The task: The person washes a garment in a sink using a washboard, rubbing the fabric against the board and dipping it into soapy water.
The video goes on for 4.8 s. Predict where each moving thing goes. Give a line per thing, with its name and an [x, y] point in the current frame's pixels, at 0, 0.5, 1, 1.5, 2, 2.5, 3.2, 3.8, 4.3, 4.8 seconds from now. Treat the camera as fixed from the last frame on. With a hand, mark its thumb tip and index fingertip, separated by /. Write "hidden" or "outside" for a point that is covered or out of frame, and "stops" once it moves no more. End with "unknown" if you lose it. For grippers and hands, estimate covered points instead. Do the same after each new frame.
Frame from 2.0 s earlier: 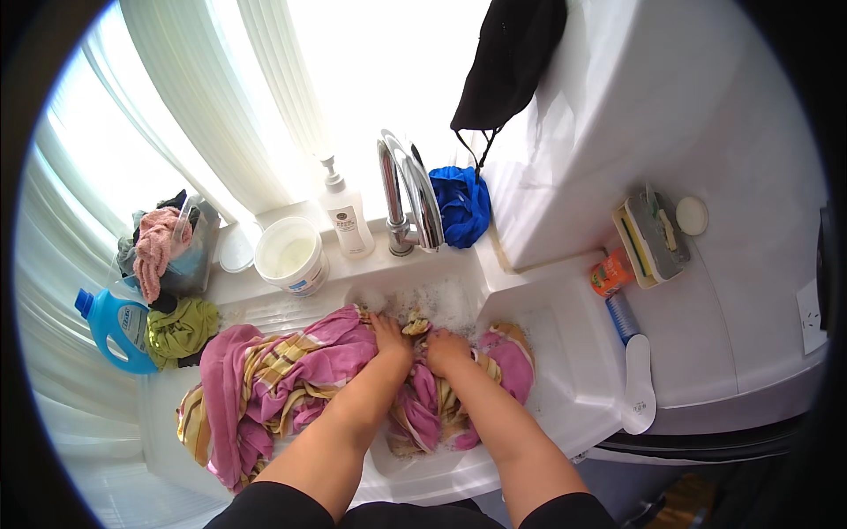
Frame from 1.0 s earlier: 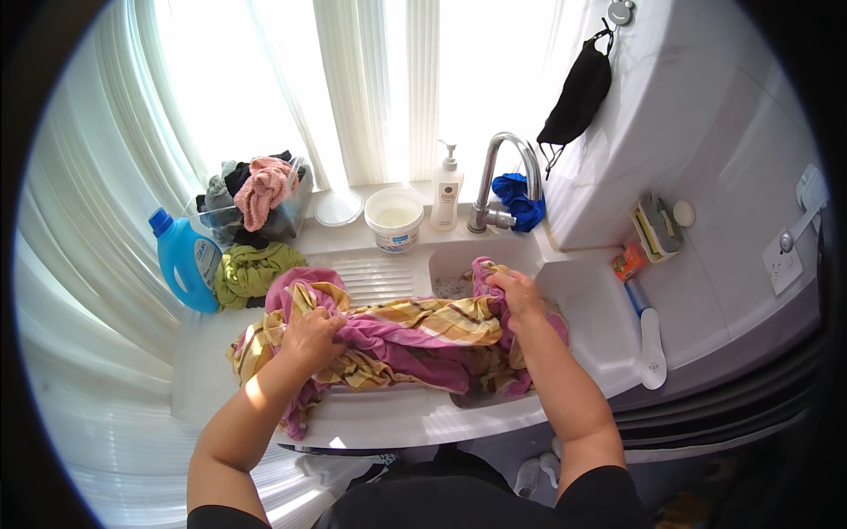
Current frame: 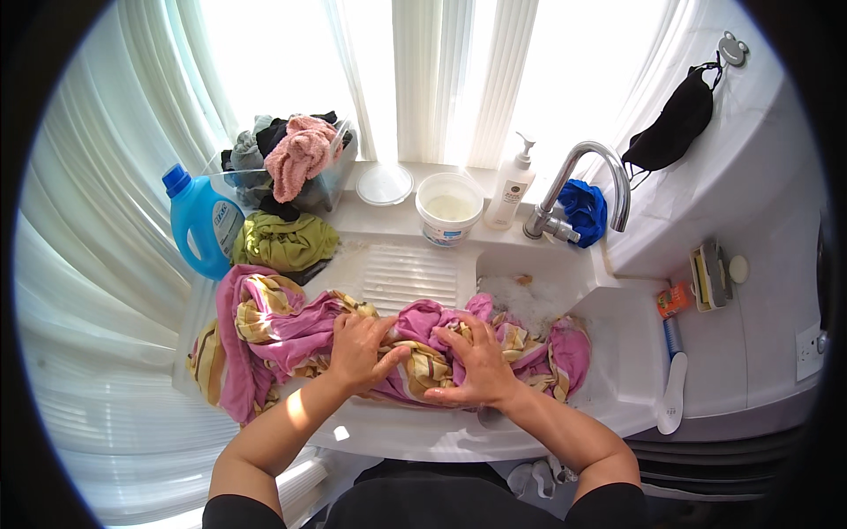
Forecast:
pink and yellow striped cloth: [397, 354] [387, 334] [391, 327] [390, 331] [389, 361] [389, 371] [366, 362] [375, 364] [383, 365] [385, 335]
left hand: [408, 347]/[395, 323] [403, 300]/[372, 291] [415, 269]/[392, 267] [410, 269]/[396, 268] [411, 354]/[396, 342] [417, 412]/[401, 379] [419, 386]/[407, 372] [424, 385]/[413, 367] [412, 396]/[401, 380] [412, 302]/[409, 296]
right hand: [429, 391]/[437, 332] [416, 322]/[430, 294] [411, 303]/[425, 268] [402, 297]/[413, 265] [414, 370]/[413, 335] [424, 422]/[433, 401] [414, 398]/[407, 362] [417, 394]/[420, 366] [438, 426]/[434, 383] [421, 304]/[434, 300]

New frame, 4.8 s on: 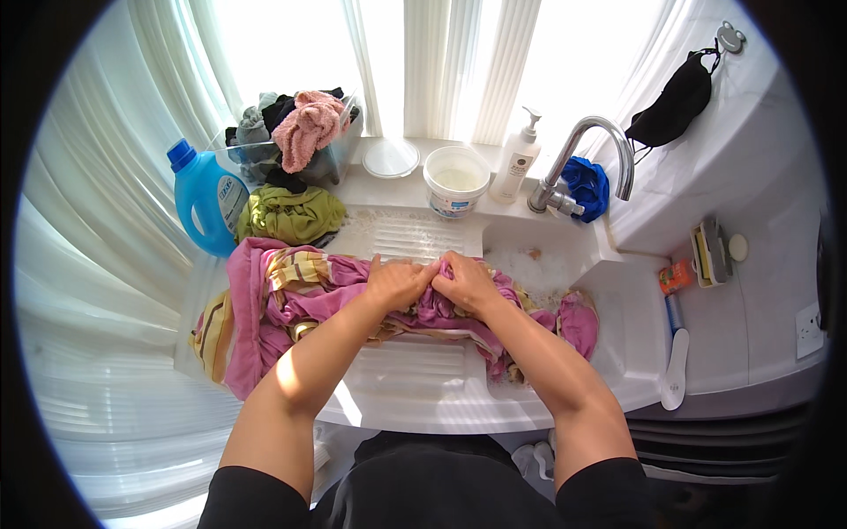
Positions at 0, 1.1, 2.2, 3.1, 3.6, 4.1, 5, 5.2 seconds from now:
pink and yellow striped cloth: [397, 311] [385, 322] [403, 340] [439, 291] [466, 310] [458, 307] [489, 289] [466, 288]
left hand: [424, 278]/[421, 273] [449, 343]/[434, 329] [365, 321]/[344, 280] [380, 275]/[356, 268] [521, 315]/[527, 273] [481, 305]/[477, 288] [432, 284]/[433, 258] [355, 265]/[359, 228]
right hand: [434, 279]/[446, 276] [443, 361]/[447, 332] [546, 333]/[562, 327] [510, 286]/[524, 262] [517, 323]/[536, 287] [505, 298]/[516, 273] [567, 299]/[576, 299] [537, 290]/[548, 287]

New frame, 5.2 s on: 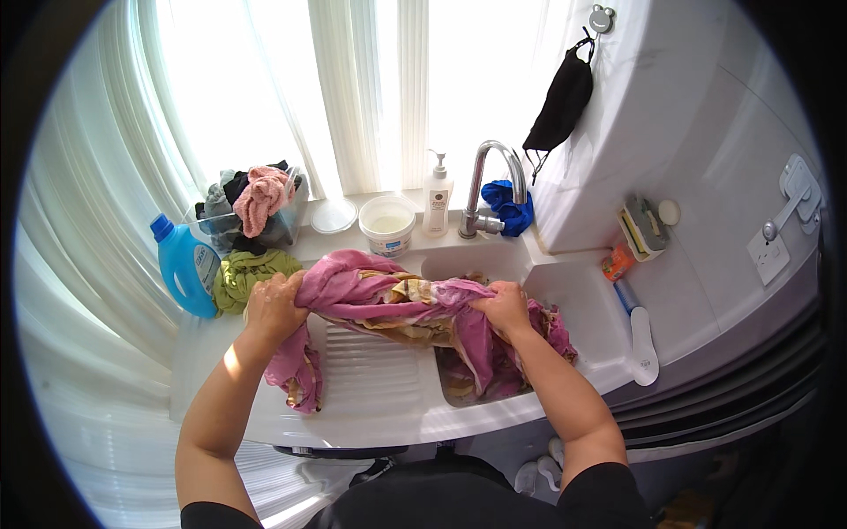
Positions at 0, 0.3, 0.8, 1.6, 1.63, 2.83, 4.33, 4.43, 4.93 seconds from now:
pink and yellow striped cloth: [404, 311] [390, 330] [368, 324] [364, 339] [368, 345] [379, 355] [374, 322] stops
left hand: [306, 306]/[305, 274] [283, 347]/[281, 314] [248, 345]/[251, 313] [330, 302]/[336, 304] [338, 315]/[340, 318] [379, 381]/[364, 360] [371, 281]/[350, 281] [375, 303]/[349, 299] [361, 294]/[356, 296]
right hand: [471, 301]/[483, 296] [455, 351]/[462, 294] [424, 306]/[425, 296] [365, 332]/[385, 279] [368, 347]/[383, 291] [391, 386]/[389, 347] [373, 298]/[385, 283] [375, 312]/[384, 299] [378, 311]/[389, 308]

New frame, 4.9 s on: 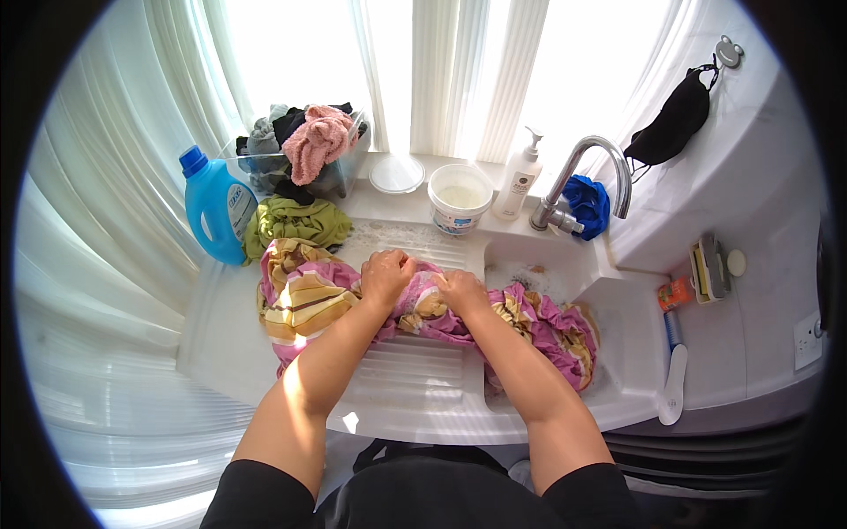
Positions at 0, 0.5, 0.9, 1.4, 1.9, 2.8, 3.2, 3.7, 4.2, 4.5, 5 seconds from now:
pink and yellow striped cloth: [423, 307] [426, 320] [428, 360] [422, 334] [427, 300] [422, 370] [414, 318] [429, 311] [429, 332] [423, 331] [426, 301]
left hand: [414, 269]/[406, 269] [435, 300]/[423, 286] [425, 396]/[414, 356] [433, 342]/[422, 314] [420, 261]/[415, 253] [423, 398]/[397, 361] [426, 285]/[418, 268] [429, 278]/[427, 271] [432, 318]/[422, 314] [427, 309]/[418, 301] [424, 260]/[405, 251]
right hand: [428, 290]/[439, 287] [428, 333]/[432, 297] [428, 399]/[441, 352] [427, 348]/[434, 311] [418, 293]/[441, 269] [429, 400]/[439, 355] [432, 296]/[446, 279] [428, 298]/[445, 290] [438, 336]/[436, 310] [432, 323]/[437, 302] [430, 279]/[443, 258]

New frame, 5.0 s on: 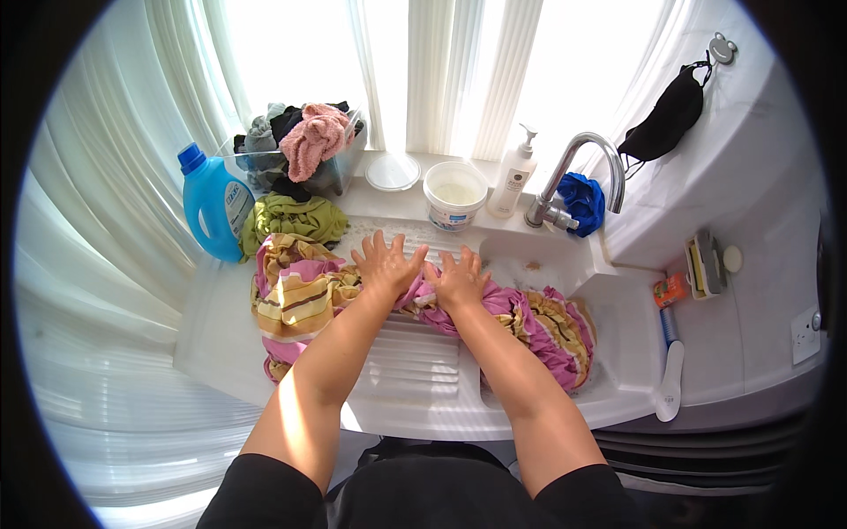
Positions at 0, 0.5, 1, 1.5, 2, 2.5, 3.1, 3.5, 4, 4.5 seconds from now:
pink and yellow striped cloth: [421, 298] [418, 322] [416, 334] [418, 333] [431, 322] [451, 333] [447, 332] [483, 318] [445, 323] [442, 325]
left hand: [419, 257]/[400, 249] [414, 291]/[401, 300] [434, 357]/[415, 323] [425, 320]/[412, 322] [409, 298]/[413, 292] [408, 284]/[410, 275] [405, 356]/[405, 292] [467, 300]/[449, 283] [500, 318]/[500, 294] [499, 302]/[496, 288]
right hand: [425, 276]/[438, 255] [421, 309]/[432, 302] [414, 380]/[422, 328] [431, 345]/[436, 323] [455, 326]/[466, 297] [579, 368]/[589, 377] [482, 333]/[488, 332] [581, 280]/[597, 293] [503, 324]/[505, 304] [504, 298]/[506, 280]

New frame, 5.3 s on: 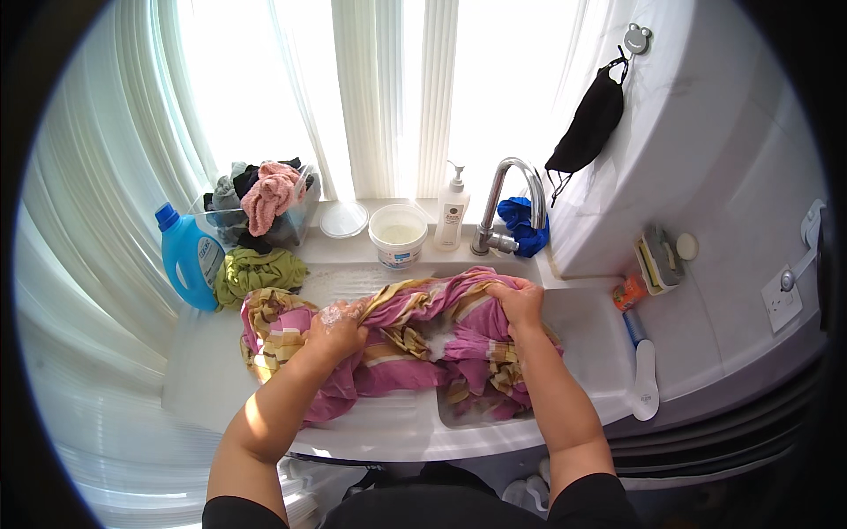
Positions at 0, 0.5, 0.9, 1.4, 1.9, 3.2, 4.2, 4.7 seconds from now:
pink and yellow striped cloth: [397, 341] [361, 346] [362, 351] [361, 356] [366, 342] [364, 349] [368, 363] [367, 381]
left hand: [362, 329]/[366, 301] [324, 334]/[324, 308] [318, 356]/[321, 333] [361, 310]/[346, 305] [363, 290]/[342, 278] [365, 300]/[349, 300] [371, 350]/[360, 347] [378, 420]/[365, 381]
right hand: [486, 287]/[489, 278] [380, 306]/[401, 300] [366, 346]/[359, 324] [350, 333]/[369, 309] [382, 297]/[389, 293] [369, 311]/[375, 300] [378, 365]/[378, 348] [405, 403]/[386, 375]

